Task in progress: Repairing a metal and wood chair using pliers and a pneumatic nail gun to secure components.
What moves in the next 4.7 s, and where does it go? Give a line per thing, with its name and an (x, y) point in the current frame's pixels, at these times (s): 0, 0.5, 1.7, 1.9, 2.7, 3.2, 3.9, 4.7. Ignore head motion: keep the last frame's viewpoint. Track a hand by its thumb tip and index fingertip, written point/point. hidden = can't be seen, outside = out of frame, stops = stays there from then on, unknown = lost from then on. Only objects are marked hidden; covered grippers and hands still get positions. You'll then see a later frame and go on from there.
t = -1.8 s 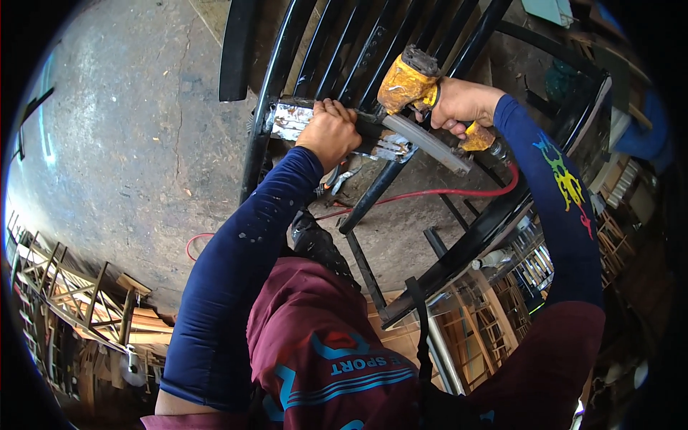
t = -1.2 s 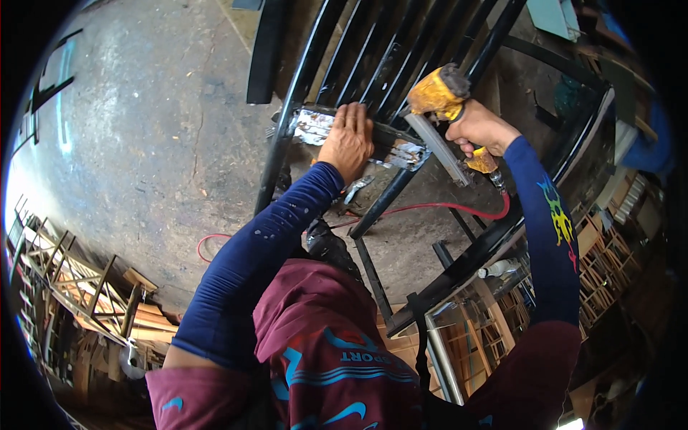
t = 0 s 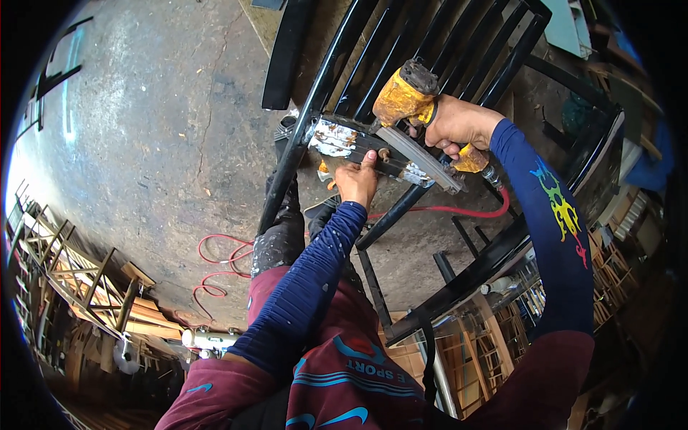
yellow pneumatic nail gun: (419, 118) (392, 102) (414, 108) (412, 108) (435, 121) (435, 125) (446, 132) (423, 284)
black slatted chair back frame: (396, 88) (406, 79) (402, 84) (402, 84) (398, 88) (392, 84) (398, 84) (408, 101)
left hand: (372, 152)/(367, 176) (371, 155)/(369, 178) (373, 155)/(367, 180) (373, 154)/(368, 179) (371, 152)/(366, 177) (367, 150)/(363, 173) (368, 149)/(363, 173) (370, 147)/(352, 150)
right hand: (431, 143)/(428, 136) (409, 127)/(405, 119) (431, 134)/(417, 125) (427, 133)/(415, 124) (445, 144)/(438, 134) (446, 151)/(434, 141) (455, 154)/(446, 146) (403, 280)/(416, 273)

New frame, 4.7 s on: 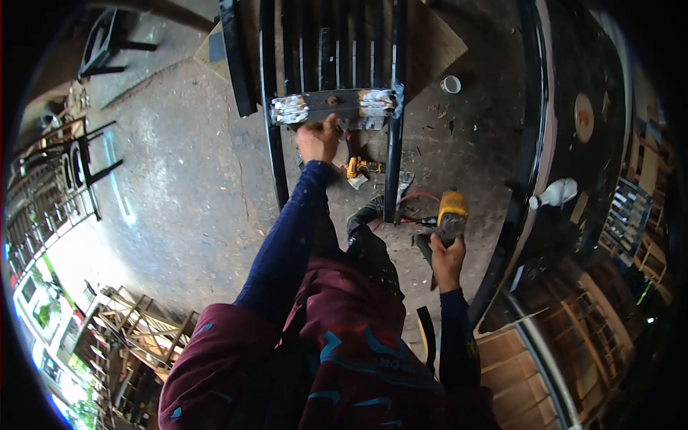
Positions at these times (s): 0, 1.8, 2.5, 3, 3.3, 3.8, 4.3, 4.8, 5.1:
yellow pneumatic nail gun: (449, 220) (389, 156) (406, 170) stops
black slatted chair back frame: (333, 64) (294, 85) (321, 92) (324, 73) stops
orange-handled pliers: hidden (334, 146) (334, 146) (328, 138) (331, 140) (339, 149) (350, 162) (285, 224) (253, 247)
left hand: (326, 112)/(320, 125) (287, 107)/(294, 73) (304, 110)/(313, 82) (306, 112)/(321, 83) (313, 116)/(326, 83) (317, 117)/(328, 82) (339, 182)/(338, 171) (288, 237)/(291, 231) (246, 258)/(249, 266)
right hand: (433, 230)/(445, 218) (396, 170)/(401, 159) (397, 204)/(403, 197) (303, 155)/(335, 137) (326, 153)/(350, 135) (330, 157)/(339, 159) (342, 159)/(340, 158) (323, 219)/(320, 217) (313, 170)/(318, 166)

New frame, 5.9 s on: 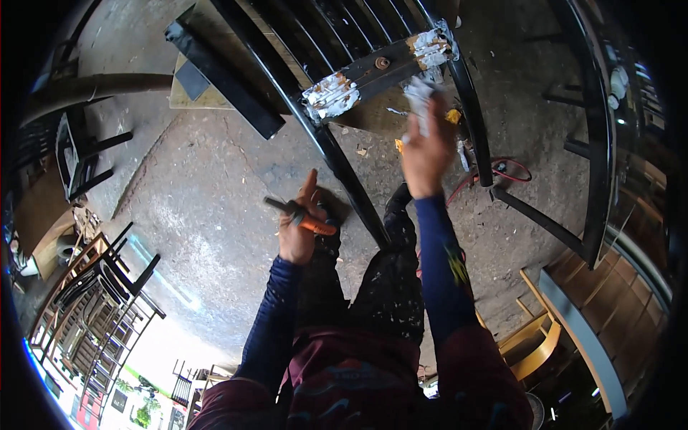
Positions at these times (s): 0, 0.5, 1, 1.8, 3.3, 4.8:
black slatted chair back frame: (349, 38) (349, 38) (349, 38) (349, 38) (341, 24) outside
orange-handled pliers: (299, 215) (298, 224) (268, 247) (339, 185) (442, 114) (415, 136)
crumpled white rag: (420, 99) (360, 9) (302, 60) (310, 79) (415, 12) (400, 189)
left hand: (307, 206)/(317, 211) (298, 212)/(302, 214) (262, 240)/(273, 239) (338, 187)/(343, 167) (434, 102)/(405, 93) (407, 152)/(406, 148)
right hand: (410, 128)/(421, 108) (375, 12)/outside (323, 61)/(313, 65) (293, 52)/(299, 41) (435, 26)/(406, 24) (412, 161)/(416, 155)

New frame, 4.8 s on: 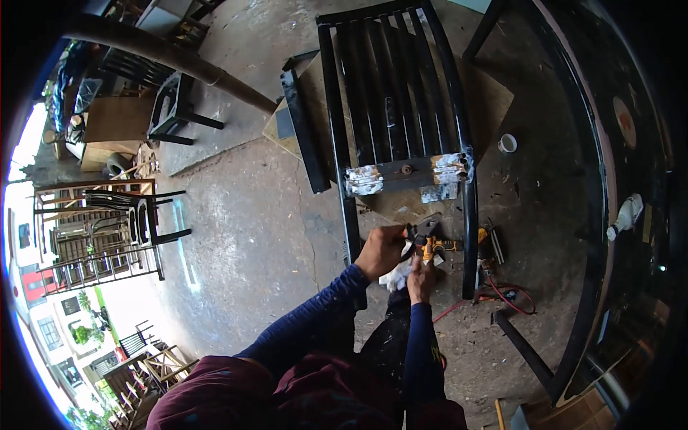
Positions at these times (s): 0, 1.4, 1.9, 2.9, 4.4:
black slatted chair back frame: (398, 113) (393, 124) (396, 121) (438, 310) (455, 380)
orange-handled pliers: (421, 236) (408, 228) (413, 233) stops
crumpled white rag: (397, 275) hidden hidden (375, 229) (375, 229)
left hand: (402, 243)/(402, 240) (326, 50)/(325, 48) (321, 42)/(327, 50) (408, 244)/(469, 230) (445, 381)/(462, 371)
right hand: (415, 257)/(423, 254) (412, 229)/(429, 213) (439, 69)/(457, 78) (496, 413)/(502, 416) (434, 362)/(502, 326)

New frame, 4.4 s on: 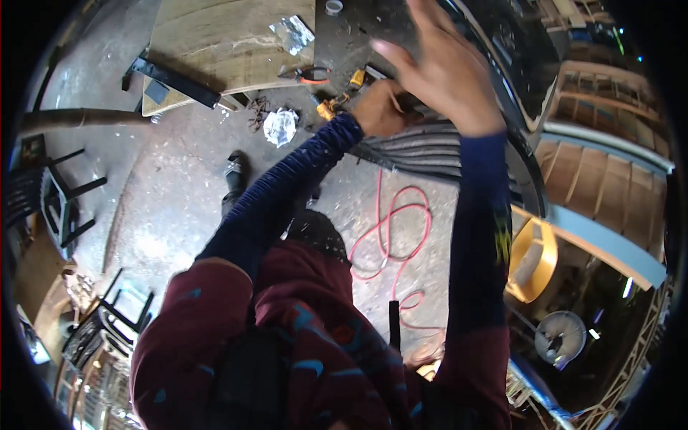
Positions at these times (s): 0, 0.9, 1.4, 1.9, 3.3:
black slatted chair back frame: (441, 150) (439, 155) (439, 160) (473, 156) (206, 201)
left hand: (427, 119)/(431, 103) (439, 142)/(449, 122) (439, 147)/(452, 127) (427, 133)/(436, 111) (160, 278)/(148, 270)
right hand: (395, 62)/(413, 26) (436, 183)/(428, 171) (297, 225)/(306, 233) (417, 257)/(414, 258) (389, 157)/(390, 150)

